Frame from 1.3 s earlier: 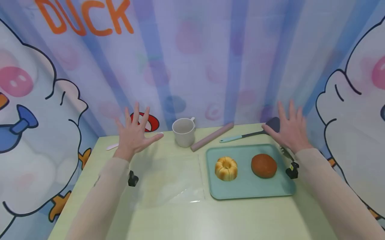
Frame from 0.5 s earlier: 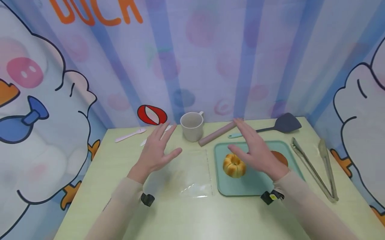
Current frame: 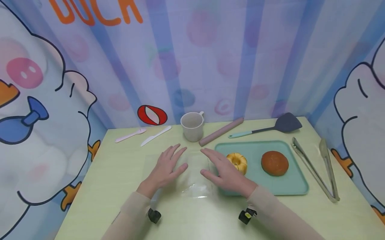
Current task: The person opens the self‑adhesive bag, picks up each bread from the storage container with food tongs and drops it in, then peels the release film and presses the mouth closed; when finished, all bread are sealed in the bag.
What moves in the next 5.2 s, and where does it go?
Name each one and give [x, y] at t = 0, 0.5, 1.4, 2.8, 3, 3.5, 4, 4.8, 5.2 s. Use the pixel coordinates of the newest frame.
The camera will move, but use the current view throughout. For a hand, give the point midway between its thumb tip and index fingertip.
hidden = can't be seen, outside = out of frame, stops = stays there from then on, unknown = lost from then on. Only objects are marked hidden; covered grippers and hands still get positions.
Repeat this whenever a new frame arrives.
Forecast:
clear plastic bag: [182, 175] [182, 175] [188, 175] [188, 172] stops
left hand: [187, 153] [189, 162] [191, 166] [187, 160] stops
right hand: [200, 157] [200, 164] [203, 169] [204, 173] [204, 172] [203, 168] [217, 153] [290, 149] [313, 159]

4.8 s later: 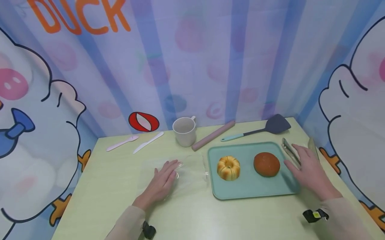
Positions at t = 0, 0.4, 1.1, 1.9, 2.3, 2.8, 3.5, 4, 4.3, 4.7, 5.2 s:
round brown bun: [266, 165] [266, 165] [266, 165] [266, 165] [266, 165] [266, 165] [266, 164] [266, 158] [261, 152] [247, 149] [227, 151]
metal food tongs: [301, 155] [301, 155] [308, 165] [308, 157] [297, 159] [292, 169] [295, 175] [295, 171] [289, 166] [275, 162] [253, 162]
right hand: [280, 150] [303, 158] [302, 170] [308, 156] [299, 159] [294, 168] [292, 172] [293, 168] [289, 164] [276, 160] [257, 158]

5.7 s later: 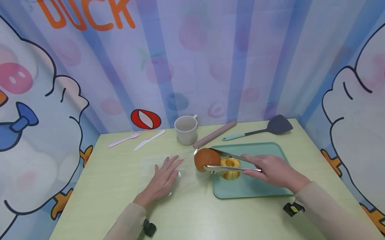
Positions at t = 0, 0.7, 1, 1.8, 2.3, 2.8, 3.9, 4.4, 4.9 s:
round brown bun: [207, 160] [198, 166] [193, 170] [186, 173] hidden hidden [181, 178] stops
metal food tongs: [232, 163] [221, 165] [215, 168] [204, 169] [198, 171] [198, 172] [245, 165] [258, 167] [260, 172]
left hand: [182, 162] [184, 162] [186, 162] [189, 163] [190, 163] [189, 162] [185, 163] stops
right hand: [238, 161] [226, 162] [221, 165] [209, 166] [202, 168] [201, 169] [247, 163] [260, 164] [260, 169]

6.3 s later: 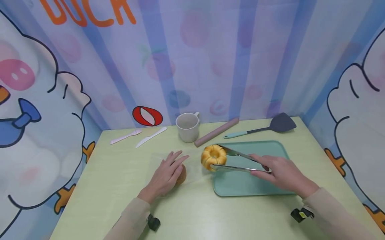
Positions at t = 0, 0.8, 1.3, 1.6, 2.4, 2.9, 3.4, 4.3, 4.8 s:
yellow fluted ring bread: [214, 157] [211, 161] [205, 163] [200, 165] [195, 166] stops
metal food tongs: [241, 162] [238, 164] [231, 163] [225, 163] [217, 166] [222, 168] [240, 162] [293, 151] [311, 156]
right hand: [245, 161] [243, 163] [234, 160] [227, 160] [221, 164] [224, 165] [242, 160] [292, 154] [307, 158]

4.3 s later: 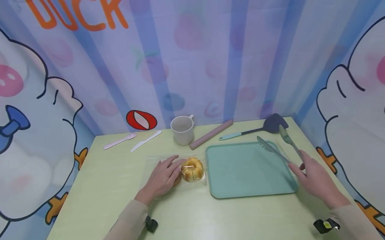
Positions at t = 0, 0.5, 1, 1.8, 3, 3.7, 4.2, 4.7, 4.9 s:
clear plastic bag: [180, 172] [180, 172] [180, 173] [181, 173] [180, 175] [181, 175] [181, 172] [186, 169] [189, 169]
round brown bun: [177, 180] [177, 180] [177, 180] [177, 180] [177, 180] [177, 180] [174, 178] [181, 176] [186, 176]
yellow fluted ring bread: [192, 169] [192, 169] [192, 169] [192, 169] [192, 169] [192, 169] [193, 166] [193, 157] [193, 156]
metal food tongs: [286, 151] [304, 155] [305, 159] [304, 160] [306, 166] stops
left hand: [184, 161] [183, 161] [183, 161] [184, 161] [199, 149] [204, 154] [197, 144] [183, 137] [182, 138]
right hand: [285, 154] [300, 157] [303, 159] [301, 163] [218, 171] [201, 181] [200, 176] [207, 161] [208, 155]

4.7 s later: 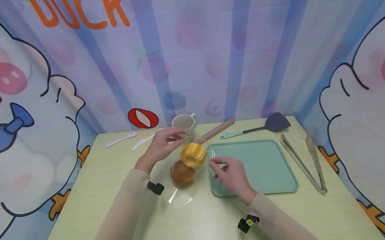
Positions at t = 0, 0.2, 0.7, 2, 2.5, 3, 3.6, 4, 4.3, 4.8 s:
clear plastic bag: [187, 167] [190, 168] [190, 165] [186, 151] [186, 153] [184, 167] [186, 175] [187, 177] [187, 181] [188, 182]
round brown bun: [182, 174] [187, 174] [189, 174] [187, 167] [187, 170] [184, 187] [185, 194] [186, 194] [187, 197] [187, 198]
yellow fluted ring bread: [194, 155] [194, 154] [191, 155] [183, 151] [183, 153] [182, 164] [186, 169] [187, 169] [188, 173] [188, 174]
left hand: [184, 136] [183, 137] [176, 142] [162, 139] [164, 137] [164, 139] [168, 142] [174, 142] [178, 144] [181, 145]
right hand: [208, 160] [209, 154] [209, 149] [207, 136] [207, 135] [205, 137] [203, 139] [186, 143] [178, 143] [178, 144]

